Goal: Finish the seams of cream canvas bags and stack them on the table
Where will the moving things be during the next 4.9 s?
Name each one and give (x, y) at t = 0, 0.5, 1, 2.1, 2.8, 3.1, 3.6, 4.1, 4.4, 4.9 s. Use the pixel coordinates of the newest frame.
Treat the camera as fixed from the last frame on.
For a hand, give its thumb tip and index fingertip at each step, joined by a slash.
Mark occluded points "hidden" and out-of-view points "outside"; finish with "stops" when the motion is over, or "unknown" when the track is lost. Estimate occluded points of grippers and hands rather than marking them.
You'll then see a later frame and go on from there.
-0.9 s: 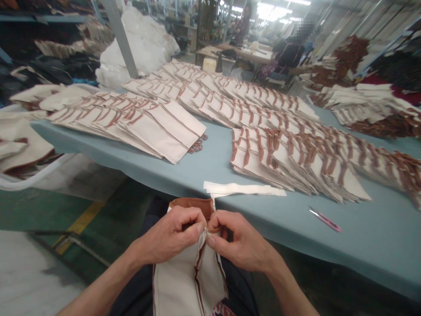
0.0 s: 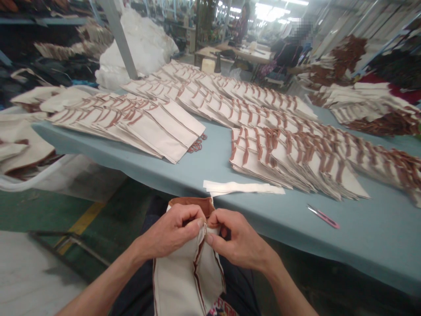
right hand: (209, 236)/(213, 238) (206, 232)/(212, 238) (205, 228)/(211, 237) (205, 226)/(211, 236) (204, 224)/(211, 235) (203, 224)/(211, 235) (204, 225)/(211, 236) (204, 226)/(210, 238) (199, 232)/(206, 243) (201, 242)/(200, 251)

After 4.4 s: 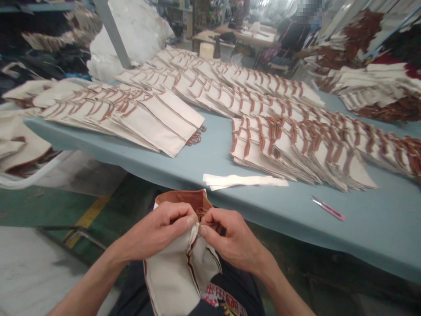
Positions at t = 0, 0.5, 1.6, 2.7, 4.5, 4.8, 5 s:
cream canvas bag with brown lining: (181, 259) (179, 267) (188, 260) (182, 258) (187, 266) (189, 267) (190, 268)
left hand: (196, 218)/(183, 235) (184, 238)/(181, 246) (195, 229)/(194, 239) (180, 232)/(186, 232) (185, 235)/(193, 233) (185, 229)/(190, 240) (177, 233)/(190, 235)
right hand: (198, 229)/(205, 239) (200, 239)/(199, 247) (209, 225)/(206, 233) (198, 216)/(202, 223) (195, 233)/(201, 232) (196, 232)/(202, 234) (202, 236)/(206, 238)

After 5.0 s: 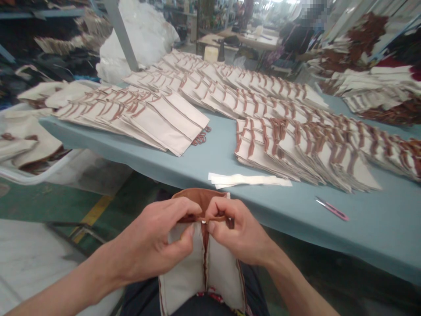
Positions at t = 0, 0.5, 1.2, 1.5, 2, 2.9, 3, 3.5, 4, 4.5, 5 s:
cream canvas bag with brown lining: (201, 256) (190, 252) (185, 251) (198, 239) (210, 257) (210, 255) (211, 252) (194, 225) (198, 233) stops
left hand: (187, 224)/(200, 227) (192, 221)/(190, 230) (203, 226)/(183, 246) (178, 213)/(169, 230) (212, 223)/(208, 232) (202, 216)/(190, 225) (202, 211)/(186, 220) (204, 201)/(201, 221) (199, 208)/(203, 224) (202, 213)/(200, 231) (203, 215)/(199, 228)
right hand: (211, 227)/(215, 230) (208, 226)/(210, 232) (212, 230)/(218, 223) (223, 221)/(231, 224) (207, 229)/(222, 232) (210, 216)/(215, 221) (208, 210)/(211, 213) (210, 203)/(205, 200) (209, 221)/(209, 220) (208, 225)/(210, 224) (210, 221)/(211, 221)

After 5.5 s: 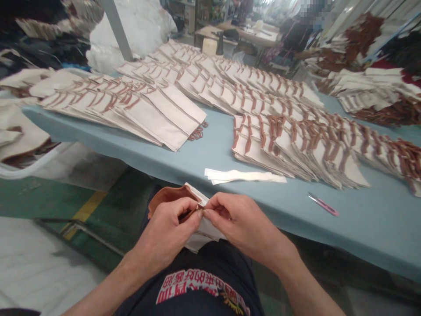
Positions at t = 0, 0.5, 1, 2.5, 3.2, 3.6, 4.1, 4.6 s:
cream canvas bag with brown lining: (194, 221) (200, 229) (200, 243) (193, 228) (196, 231) (191, 227) (189, 220) (187, 221)
left hand: (204, 210)/(199, 227) (202, 213)/(196, 225) (200, 219)/(190, 231) (198, 213)/(199, 219) (199, 207)/(200, 223) (197, 202)/(197, 220) (190, 206)/(187, 223) (188, 208)/(182, 227)
right hand: (207, 211)/(210, 220) (209, 208)/(207, 214) (207, 217)/(210, 223) (202, 221)/(205, 227) (199, 215)/(207, 227) (199, 223)/(205, 228) (196, 221)/(200, 223) (210, 170)/(212, 175)

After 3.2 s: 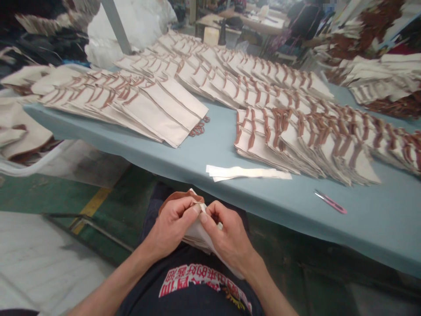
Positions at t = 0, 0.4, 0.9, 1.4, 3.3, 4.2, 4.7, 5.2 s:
cream canvas bag with brown lining: (196, 230) (191, 225) (189, 218) (187, 218) (196, 213) (212, 242) (201, 234) (197, 238)
white fabric strip: (249, 172) (249, 172) (249, 172) (247, 172) hidden (209, 199) (199, 205) (194, 200)
left hand: (200, 205)/(200, 221) (197, 200)/(198, 218) (191, 203)/(188, 221) (189, 206)/(182, 224) (213, 183)/(214, 168) (219, 210)/(223, 196) (213, 207)/(221, 217) (209, 213)/(208, 227)
right hand: (199, 213)/(208, 225) (200, 221)/(205, 226) (197, 219)/(201, 221) (211, 167)/(214, 171) unknown

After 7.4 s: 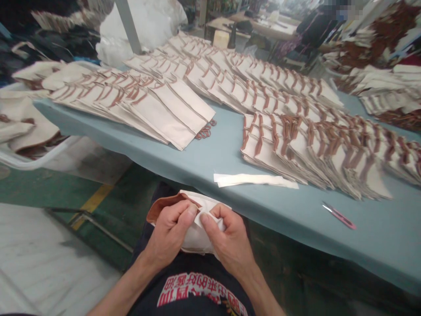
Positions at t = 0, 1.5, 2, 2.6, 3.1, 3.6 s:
cream canvas bag with brown lining: (192, 226) (196, 233) (187, 228) (183, 232) (193, 242) (196, 249)
white fabric strip: (210, 219) (209, 226) (204, 226) (198, 242) (209, 234) (210, 246)
left hand: (194, 207)/(193, 228) (198, 221)/(196, 229) (194, 225)/(197, 234) (191, 226)/(194, 233) (192, 217)/(197, 221) (197, 233)/(205, 245)
right hand: (202, 215)/(211, 229) (199, 219)/(209, 231) (197, 221)/(206, 233) (194, 222)/(195, 231) (208, 238)/(213, 250) (195, 251)/(198, 212)

